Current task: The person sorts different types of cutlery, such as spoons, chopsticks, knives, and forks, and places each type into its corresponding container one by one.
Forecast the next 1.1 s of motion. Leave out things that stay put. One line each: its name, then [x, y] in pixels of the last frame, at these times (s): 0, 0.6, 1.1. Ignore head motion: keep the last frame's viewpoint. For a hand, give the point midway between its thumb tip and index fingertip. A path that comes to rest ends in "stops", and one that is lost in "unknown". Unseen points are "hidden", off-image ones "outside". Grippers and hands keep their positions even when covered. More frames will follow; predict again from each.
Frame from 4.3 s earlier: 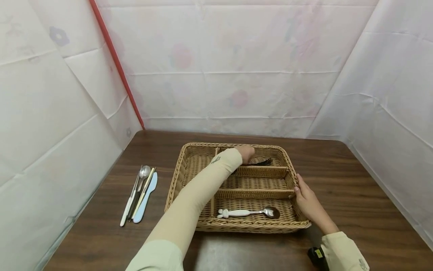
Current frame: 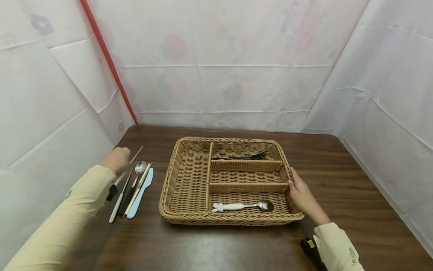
white-handled metal chopstick: [129, 165] [157, 154] [203, 151]
left hand: [122, 164] [150, 151] [191, 148]

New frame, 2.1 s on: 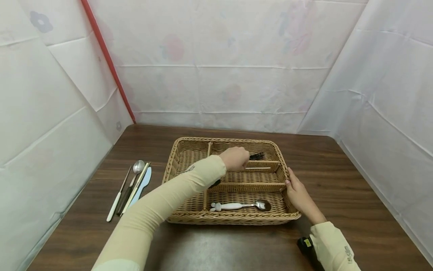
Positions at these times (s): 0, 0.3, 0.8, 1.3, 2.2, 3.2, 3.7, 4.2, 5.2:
white-handled metal chopstick: [242, 168] [244, 172] [244, 178] [243, 181] stops
white-handled metal chopstick: [120, 193] [120, 193] [120, 193] [120, 193] [120, 193] [120, 193] [120, 193] [120, 193] [127, 177]
left hand: [236, 167] [240, 171] [238, 179] [238, 179] [229, 167] [128, 173] [112, 190] [113, 191] [121, 176]

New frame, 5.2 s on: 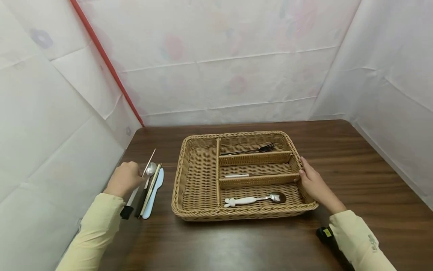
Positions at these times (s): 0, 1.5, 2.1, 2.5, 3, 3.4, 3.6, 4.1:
white-handled metal chopstick: [140, 180] [221, 152] [241, 157] [250, 161] [254, 167] [252, 168] [253, 170] [252, 173]
left hand: [134, 179] [213, 153] [233, 159] [241, 161] [245, 165] [246, 166] [247, 168] [247, 170]

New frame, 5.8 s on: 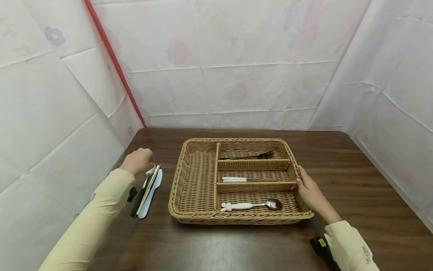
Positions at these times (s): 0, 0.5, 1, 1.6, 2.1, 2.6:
black-handled metal spoon: [143, 189] [143, 189] [141, 189] [137, 187] [143, 171] hidden
left hand: [147, 165] [137, 184] [135, 189] [130, 186] [134, 172] unknown

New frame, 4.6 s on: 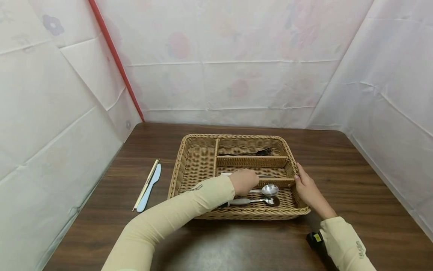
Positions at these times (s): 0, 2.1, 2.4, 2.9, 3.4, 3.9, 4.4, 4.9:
left hand: [244, 190] [225, 182] [173, 167] [141, 175] [140, 177] stops

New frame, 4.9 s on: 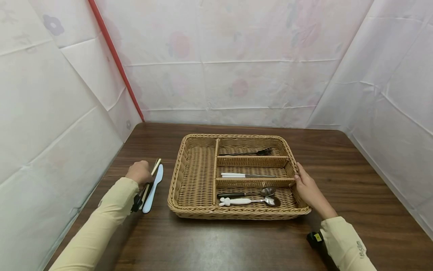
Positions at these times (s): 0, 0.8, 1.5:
cream-handled metal chopstick: [147, 181] [163, 158] hidden
left hand: [141, 179] [159, 155] unknown

